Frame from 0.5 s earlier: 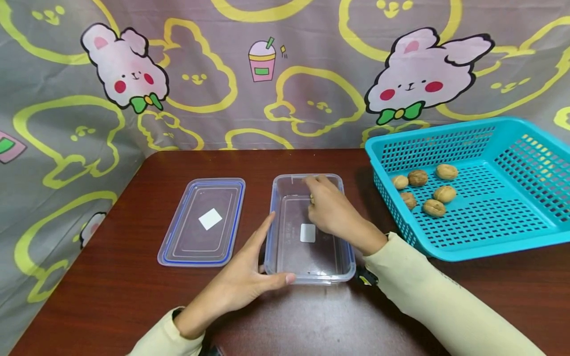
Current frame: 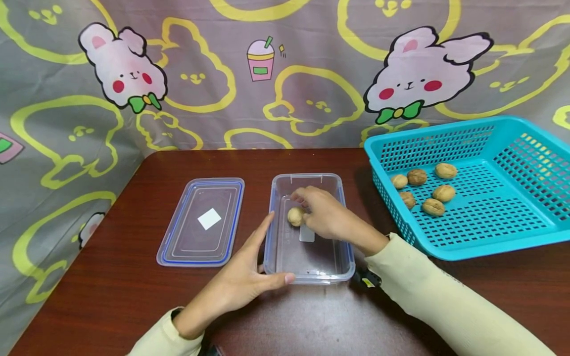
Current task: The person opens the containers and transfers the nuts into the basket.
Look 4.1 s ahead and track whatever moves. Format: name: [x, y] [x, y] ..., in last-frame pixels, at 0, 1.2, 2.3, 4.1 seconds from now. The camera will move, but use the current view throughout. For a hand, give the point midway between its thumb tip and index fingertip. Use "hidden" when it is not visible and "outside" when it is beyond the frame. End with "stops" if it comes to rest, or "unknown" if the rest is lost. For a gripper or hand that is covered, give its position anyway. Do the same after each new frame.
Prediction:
pale tan walnut: [295, 216] [284, 219] [331, 191] [471, 163]
right hand: [297, 207] [280, 221] [328, 187] [465, 163]

